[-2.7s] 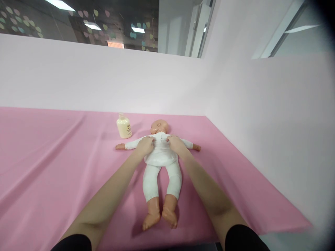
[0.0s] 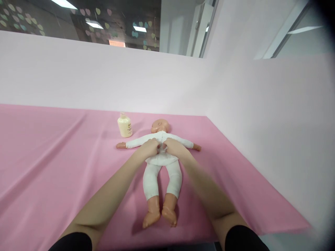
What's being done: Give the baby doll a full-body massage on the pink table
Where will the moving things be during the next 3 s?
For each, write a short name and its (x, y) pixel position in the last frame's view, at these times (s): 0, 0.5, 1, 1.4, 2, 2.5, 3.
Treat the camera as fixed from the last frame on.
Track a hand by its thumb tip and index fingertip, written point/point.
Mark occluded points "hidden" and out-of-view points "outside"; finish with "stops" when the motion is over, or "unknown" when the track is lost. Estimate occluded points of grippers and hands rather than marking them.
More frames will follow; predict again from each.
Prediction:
left hand: (157, 151)/(159, 150) (158, 149)/(159, 148) (159, 147)/(160, 145) (160, 145)/(161, 144) (160, 145)/(161, 139) stops

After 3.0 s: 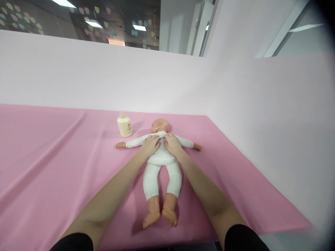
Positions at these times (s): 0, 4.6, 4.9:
right hand: (166, 140)/(163, 138) (215, 137)/(214, 128) (162, 135)/(165, 125)

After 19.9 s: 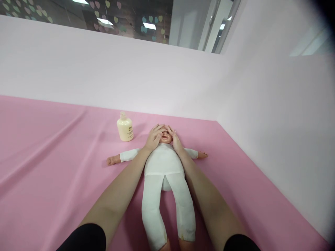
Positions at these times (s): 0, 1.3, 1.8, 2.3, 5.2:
right hand: (174, 129)/(165, 126) (176, 128)/(167, 126) (178, 128)/(170, 125) (176, 128)/(168, 126) (168, 132)/(169, 126)

